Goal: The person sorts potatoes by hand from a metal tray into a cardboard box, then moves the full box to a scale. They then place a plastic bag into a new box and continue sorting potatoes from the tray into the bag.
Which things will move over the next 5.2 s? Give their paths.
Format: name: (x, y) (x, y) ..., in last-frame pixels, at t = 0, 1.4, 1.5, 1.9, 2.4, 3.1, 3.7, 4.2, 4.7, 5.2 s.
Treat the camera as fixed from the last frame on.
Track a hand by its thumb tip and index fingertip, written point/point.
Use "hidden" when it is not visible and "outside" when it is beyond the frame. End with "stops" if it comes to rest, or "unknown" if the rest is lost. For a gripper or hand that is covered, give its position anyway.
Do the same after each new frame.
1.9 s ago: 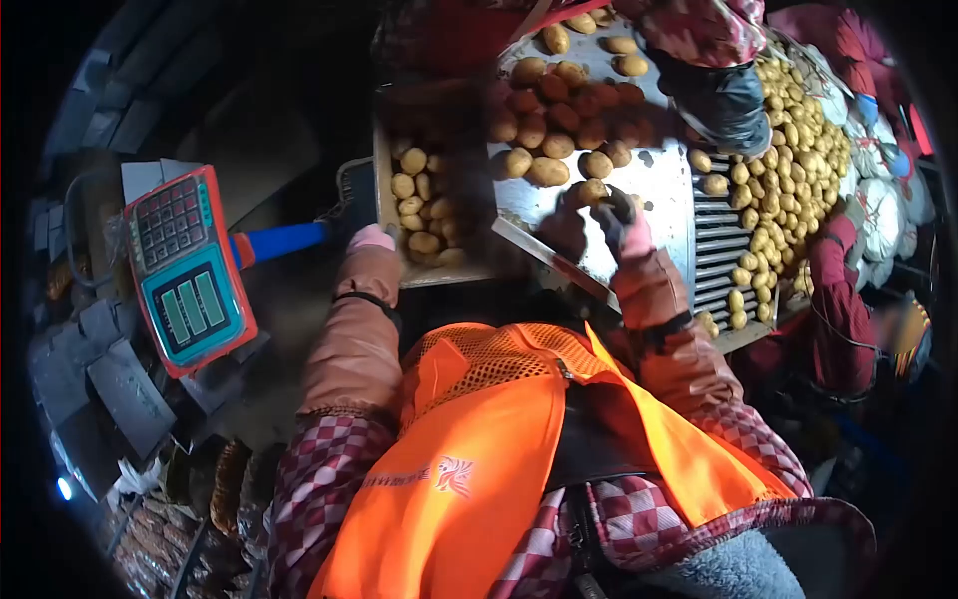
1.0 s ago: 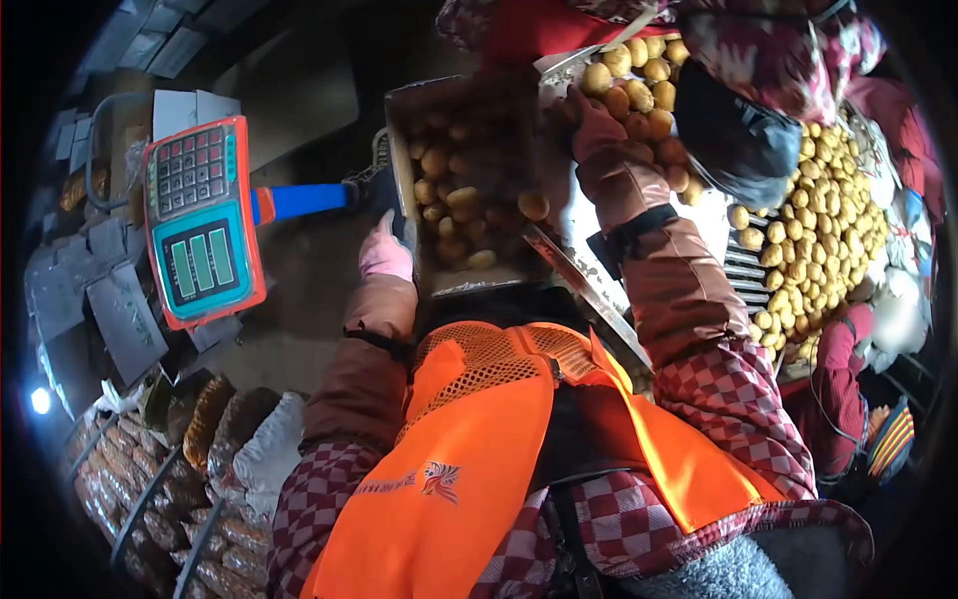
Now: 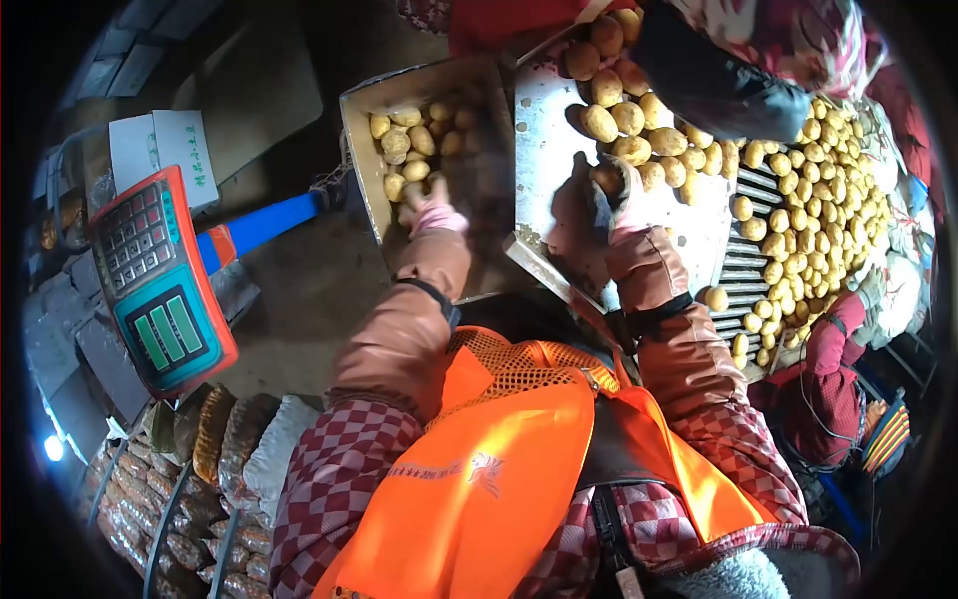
small brownish potato: (606, 180) (618, 198) (620, 209) (641, 260) (660, 316) (662, 316) (632, 274) (656, 285) (681, 338) (660, 436)
left hand: (453, 203)/(428, 174) (399, 252)/(365, 233) (403, 247)/(360, 229) (385, 244)/(380, 250) (448, 184)/(436, 155) (539, 132)/(549, 105) (419, 263)/(407, 249) (435, 259)/(421, 240) (501, 177)/(484, 152) (536, 205)/(540, 176)
right hand: (598, 179)/(605, 160) (636, 246)/(633, 236) (631, 246)/(629, 234) (601, 259)/(600, 245) (671, 289)/(655, 302) (676, 293)/(659, 298) (635, 246)/(620, 251) (671, 255)/(648, 258) (692, 330)/(682, 315) (650, 457)/(654, 449)

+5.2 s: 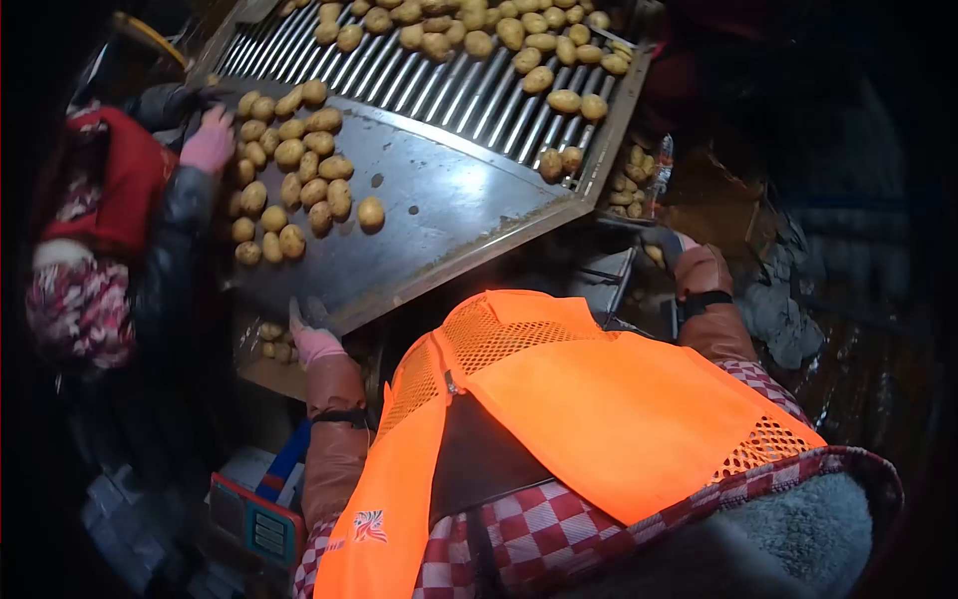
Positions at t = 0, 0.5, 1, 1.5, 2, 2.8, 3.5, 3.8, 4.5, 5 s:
round yellow potato: (371, 214) (371, 214) (371, 214) (371, 214) (371, 214) (371, 214) (371, 214) (371, 214) (397, 302) (444, 313)
left hand: (312, 308)/(295, 296) (308, 340)/(283, 337) (338, 390)/(323, 384) (302, 334)/(288, 330) (290, 350)/(282, 348) (303, 388)/(280, 385) (272, 331)/(264, 327) (261, 374)/(249, 373) (337, 399)/(332, 394) (323, 359)/(301, 343)
right hand: (671, 282)/(669, 269) (452, 199)/(451, 196) (325, 363)/(325, 361) (357, 385)/(350, 379) (344, 387)/(331, 386) (301, 357)/(306, 370) (411, 154)/(391, 175) (293, 293)/(299, 296) (334, 369)/(342, 377) (350, 351)/(357, 358)

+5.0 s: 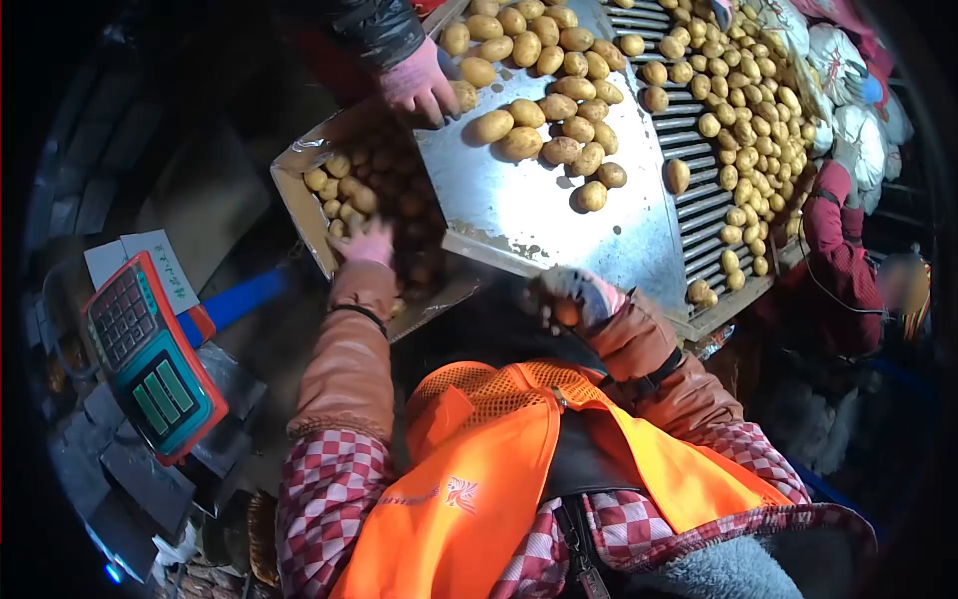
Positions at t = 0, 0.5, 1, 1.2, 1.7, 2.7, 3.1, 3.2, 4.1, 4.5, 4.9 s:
oval yellow potato: (491, 126) (463, 171) (427, 234) (415, 281) hidden hidden hidden hidden hidden hidden hidden
handful of potatoes: hidden hidden hidden hidden (430, 295) (465, 335) (519, 336) (531, 337) (617, 348) (581, 346) (560, 339)
left hand: (389, 243)/(381, 209) (412, 305)/(411, 300) (357, 328)/(354, 318) (397, 294)/(399, 276) (437, 302)/(423, 281) (405, 278)/(400, 258) (409, 282)/(407, 279) (401, 262)/(403, 252) (380, 199)/(376, 195) (399, 187)/(396, 181) (382, 171)/(379, 160)
right hand: (543, 282)/(528, 291) (493, 149)/(479, 109) (436, 248)/(409, 210) (445, 307)/(419, 265) (458, 315)/(449, 297) (481, 304)/(449, 324) (543, 304)/(503, 323) (560, 304)/(513, 323) (650, 319)/(608, 330) (611, 319)/(579, 329) (592, 318)/(554, 328)

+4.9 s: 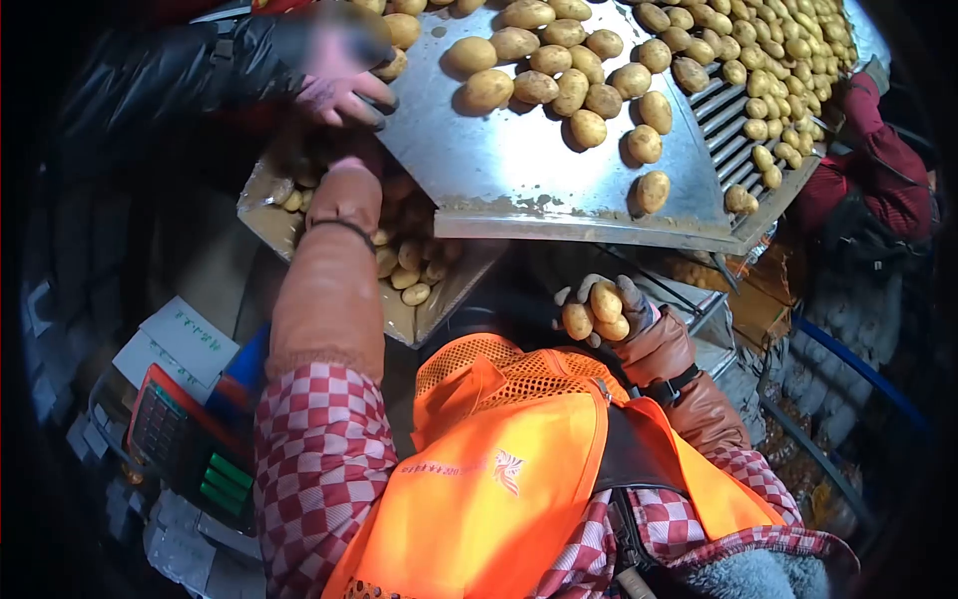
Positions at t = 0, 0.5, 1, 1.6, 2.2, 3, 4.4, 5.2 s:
handful of potatoes: (596, 313) (526, 335) (578, 324) (700, 295) (734, 314) (739, 282) (715, 296) (711, 297)
left hand: (354, 163)/(348, 153) (478, 311)/(466, 285) (417, 256)/(403, 236) (579, 215)/(595, 180) (679, 126)/(676, 104) (587, 126)/(570, 109) (431, 277)/(395, 257) (417, 273)/(414, 249)
right hand: (627, 282)/(586, 300) (530, 303)/(472, 317) (606, 296)/(542, 289) (730, 279)/(692, 262) (759, 308)/(737, 279) (769, 267)/(734, 252) (751, 267)/(701, 272) (745, 274)/(702, 271)

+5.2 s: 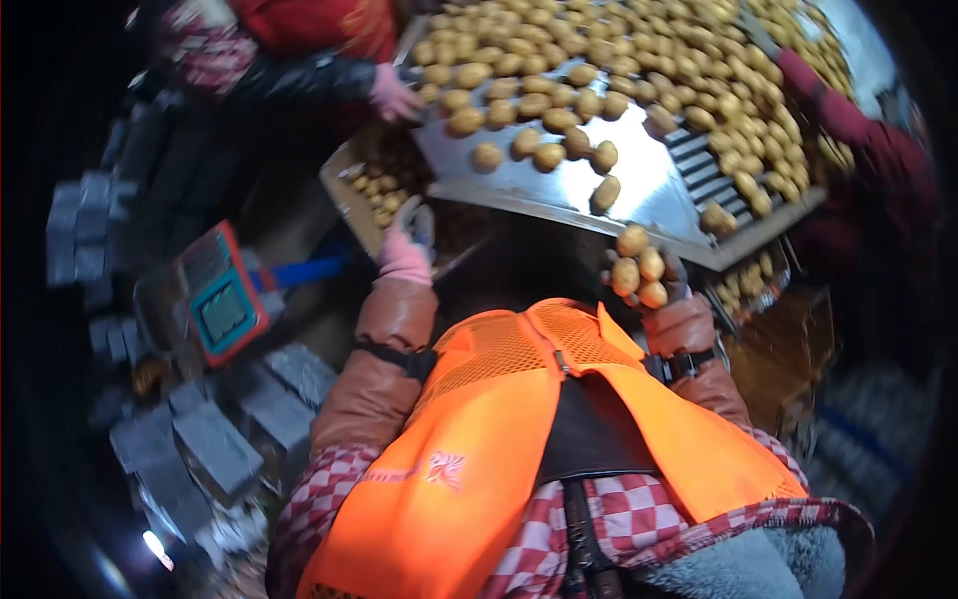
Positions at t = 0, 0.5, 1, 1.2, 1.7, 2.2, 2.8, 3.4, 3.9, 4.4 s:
cardboard box of potatoes: (397, 198) (397, 198) (397, 198) (397, 198) (397, 198) (397, 198) (373, 203) (410, 196) (404, 207) (404, 207)
handful of potatoes: (638, 267) (657, 282) (672, 287) (705, 337) hidden hidden hidden hidden hidden hidden
small yellow potato: hidden (529, 138) (414, 177) hidden hidden hidden hidden hidden hidden hidden
left hand: (408, 211)/(413, 198) (540, 161)/(550, 149) (426, 182)/(406, 167) (409, 253)/(399, 240) (389, 314)/(389, 309) (368, 395)/(369, 391) (391, 300)/(394, 297) (391, 284)/(392, 271) (344, 410)/(345, 403) (232, 462)/(227, 465)
right hand: (674, 246)/(626, 240) (690, 270)/(652, 256) (699, 278)/(668, 265) (719, 312)/(697, 304) (615, 302)/(610, 305) (451, 283)/(461, 289) (346, 232)/(353, 230) (431, 241)/(440, 235) (406, 281)/(416, 272) (345, 349)/(349, 335)

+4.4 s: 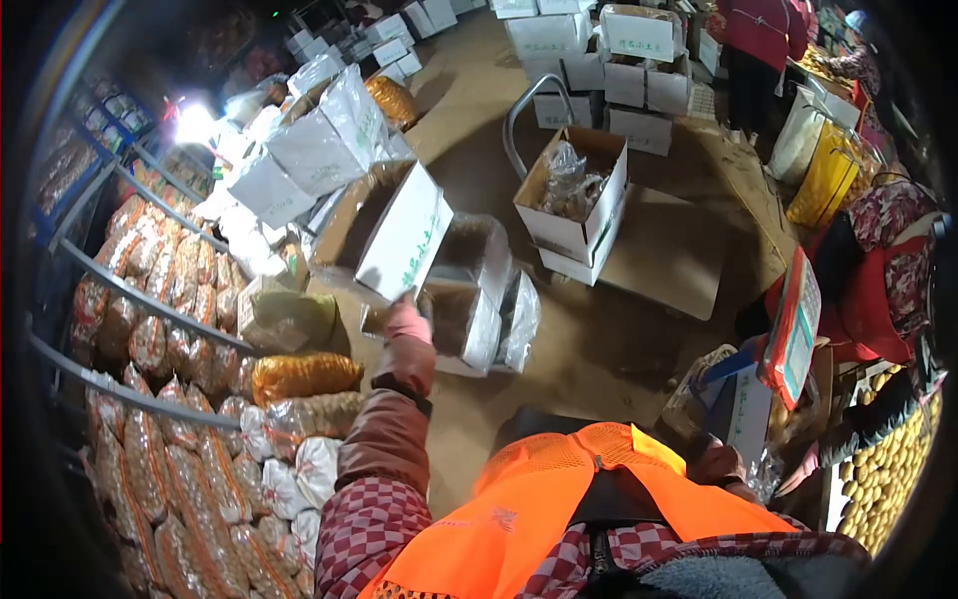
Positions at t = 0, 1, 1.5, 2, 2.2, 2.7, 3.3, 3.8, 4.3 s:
empty white box with plastic liner: (382, 232) (454, 283) (639, 433) (730, 431) (753, 418) (793, 403) (751, 375) (738, 378) (738, 379)
left hand: (425, 302)/(411, 290) (417, 368)/(411, 353) (583, 507)/(583, 494) (716, 484)/(714, 476) (751, 467)/(750, 461) (814, 472)/(820, 444) (757, 432)/(750, 429) (762, 439)/(754, 436) (768, 442)/(758, 439)
right hand: (704, 455)/(713, 450) (610, 541)/(606, 536) outside outside outside outside (812, 594)/(810, 588) (861, 524)/(870, 527) (884, 461)/(884, 454)

